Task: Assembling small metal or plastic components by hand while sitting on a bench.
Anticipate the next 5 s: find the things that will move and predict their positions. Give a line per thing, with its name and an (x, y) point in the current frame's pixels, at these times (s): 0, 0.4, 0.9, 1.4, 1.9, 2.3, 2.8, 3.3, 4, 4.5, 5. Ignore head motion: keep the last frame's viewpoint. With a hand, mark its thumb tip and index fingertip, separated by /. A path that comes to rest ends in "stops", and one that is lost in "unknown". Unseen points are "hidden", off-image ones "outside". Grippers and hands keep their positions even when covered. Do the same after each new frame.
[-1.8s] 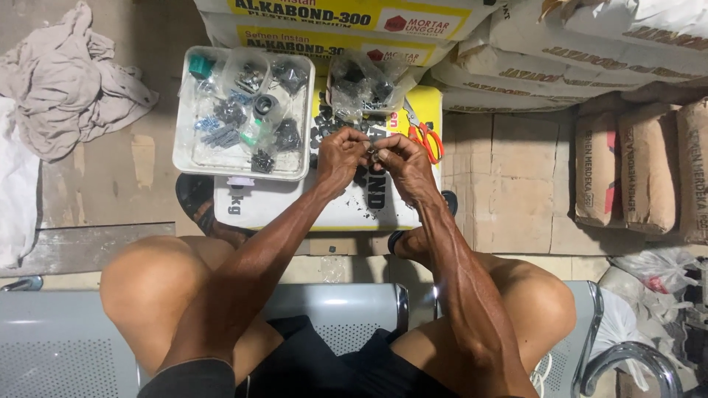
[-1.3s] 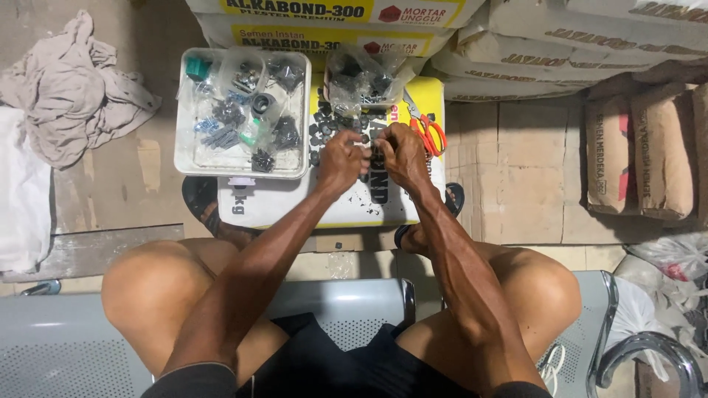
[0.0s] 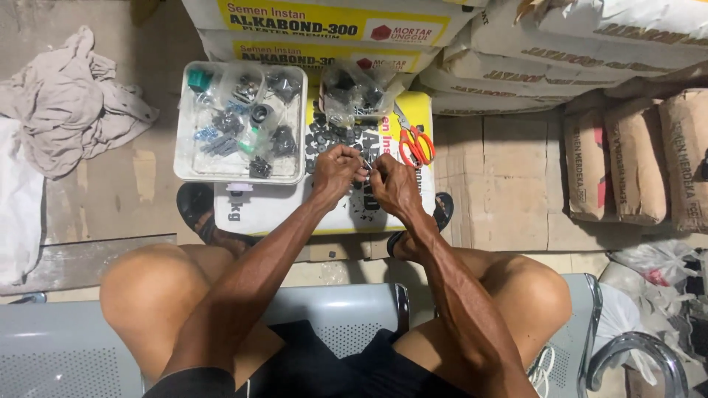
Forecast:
thin metal nail: (367, 165) (366, 165) (363, 150) hidden hidden hidden hidden hidden hidden hidden hidden
left hand: (358, 161)/(359, 157) (359, 168)/(365, 167) (357, 152)/(365, 151) (335, 195)/(339, 188) (347, 182)/(350, 181) (351, 168)/(352, 165) (357, 169)/(363, 165) (360, 157)/(365, 156) (344, 194)/(344, 190) (357, 189)/(356, 194) (360, 184)/(366, 181)
right hand: (376, 173)/(375, 173) (372, 173)/(367, 174) (364, 152)/(366, 144) (390, 158)/(390, 154) (406, 179)/(405, 180) (374, 182)/(374, 180) (369, 181)/(365, 183) (366, 170)/(367, 153) (391, 176)/(392, 171) (403, 187)/(404, 188) (406, 185)/(408, 188)

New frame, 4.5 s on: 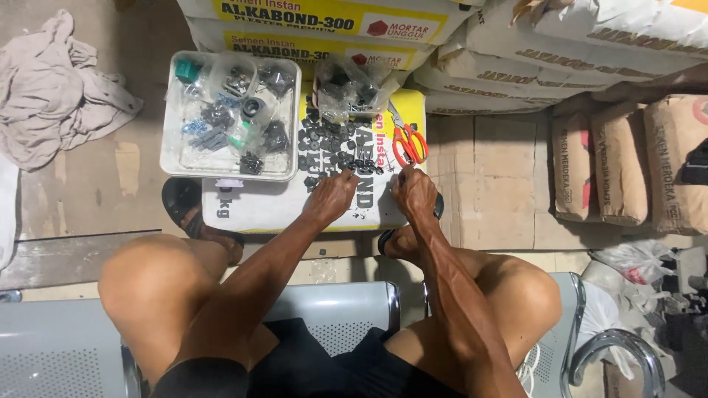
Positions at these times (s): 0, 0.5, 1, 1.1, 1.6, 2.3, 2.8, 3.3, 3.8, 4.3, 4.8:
thin metal nail: hidden (403, 177) (359, 176) (358, 175) (360, 163) hidden hidden hidden hidden hidden hidden
thin metal nail: hidden hidden hidden hidden hidden hidden (383, 166) (392, 164) (362, 162) stops
left hand: (352, 184)/(351, 189) (355, 178)/(361, 175) (348, 168)/(348, 162) (349, 168)/(349, 162) (351, 165)/(353, 162) (346, 186)/(345, 184) (345, 178)/(345, 183) (347, 168)/(350, 168) (344, 159)/(346, 154) (348, 143)/(349, 142) (350, 145)/(350, 143)
right hand: (397, 183)/(399, 184) (401, 181)/(403, 184) (369, 180)/(369, 177) (365, 179)/(366, 177) (354, 173)/(358, 163) (371, 171)/(373, 169) (391, 173)/(388, 165) (396, 174)/(389, 165) (371, 166)/(366, 159) (374, 155)/(371, 149) (368, 157)/(366, 154)

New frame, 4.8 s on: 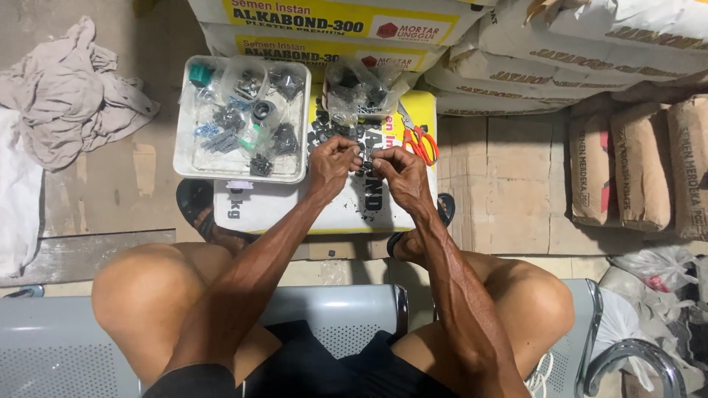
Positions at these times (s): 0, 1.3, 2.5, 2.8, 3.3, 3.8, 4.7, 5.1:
thin metal nail: hidden hidden (387, 167) (372, 168) (372, 163) (393, 165) hidden hidden
left hand: (356, 148)/(357, 146) (348, 161)/(353, 161) (363, 171)/(363, 171) (355, 157)/(353, 153) (369, 165)/(372, 162) (357, 170)/(359, 165) (327, 185)/(328, 179) (344, 184)/(345, 180)
right hand: (374, 161)/(371, 158) (363, 158)/(367, 154) (393, 165)/(386, 164) (381, 172)/(373, 164) (379, 166)/(373, 161) (395, 167)/(396, 164) (401, 203)/(399, 195) (407, 184)/(407, 184)

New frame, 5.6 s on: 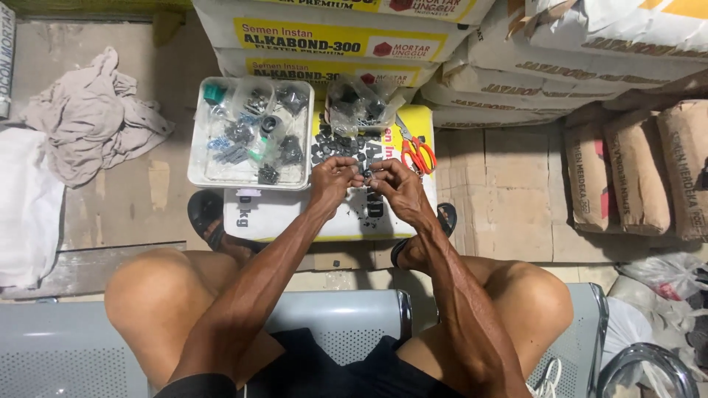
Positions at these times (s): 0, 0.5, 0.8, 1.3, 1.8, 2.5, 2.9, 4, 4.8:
thin metal nail: (368, 174) (363, 176) (369, 169) (392, 178) hidden hidden hidden hidden hidden
thin metal nail: hidden hidden hidden hidden hidden (400, 180) (396, 165) (373, 158) hidden
left hand: (355, 171)/(354, 164) (356, 171)/(356, 166) (364, 172)/(367, 168) (342, 188)/(340, 184) (330, 191)/(331, 183) (345, 179)/(345, 178) (370, 174)/(376, 173) (367, 153)/(369, 147) (342, 189)/(344, 183)
right hand: (372, 184)/(371, 166) (369, 183)/(364, 173) (374, 171)/(374, 154) (400, 183)/(399, 177) (409, 209)/(406, 203) (402, 183)/(401, 179) (399, 168)/(396, 160) (376, 164)/(374, 157) (367, 167)/(371, 160)

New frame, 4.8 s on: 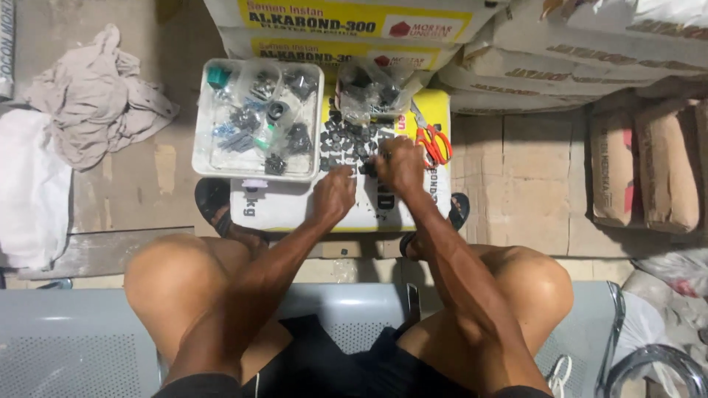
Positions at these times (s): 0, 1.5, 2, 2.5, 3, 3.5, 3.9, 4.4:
thin metal nail: hidden (386, 172) (385, 174) (380, 174) (401, 171) hidden hidden hidden
left hand: (351, 184)/(353, 177) (378, 169)/(378, 164) (372, 162)/(370, 155) (376, 172)/(378, 166) (371, 177)/(372, 168) (355, 193)/(354, 191) (337, 194)/(336, 188) (339, 189)/(339, 186)
right hand: (378, 160)/(382, 154) (393, 174)/(392, 168) (392, 174)/(390, 169) (387, 176)/(382, 172) (404, 170)/(408, 169) (430, 190)/(429, 189) (424, 204)/(424, 204) (406, 195)/(404, 193)

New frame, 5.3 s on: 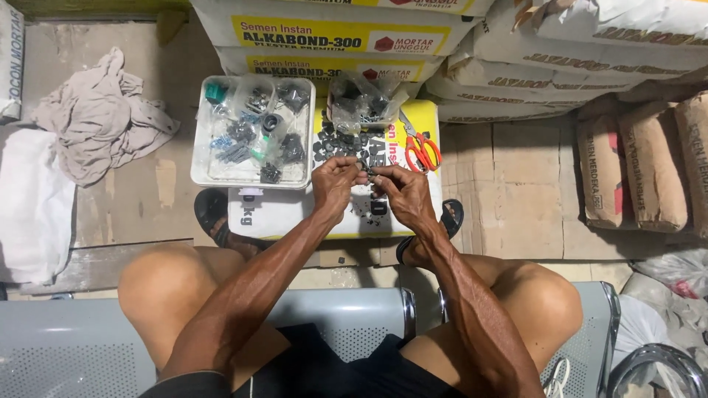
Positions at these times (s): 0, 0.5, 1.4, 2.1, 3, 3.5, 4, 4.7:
small black washer: hidden hidden (343, 182) (381, 167) (385, 169) hidden hidden hidden
thin metal nail: hidden hidden hidden hidden hidden hidden (397, 181) (386, 166)
left hand: (359, 167)/(355, 160) (371, 167)/(370, 163) (347, 182)/(348, 175) (372, 175)/(379, 169) (381, 164)/(382, 168) (358, 190)/(354, 188) (356, 178)/(356, 183) (368, 168)/(374, 170)
right hand: (376, 179)/(370, 170) (375, 172)/(373, 164) (397, 185)/(402, 177) (385, 170)/(388, 167) (384, 177)/(391, 170) (412, 205)/(412, 200) (401, 186)/(403, 181) (388, 168)/(387, 160)

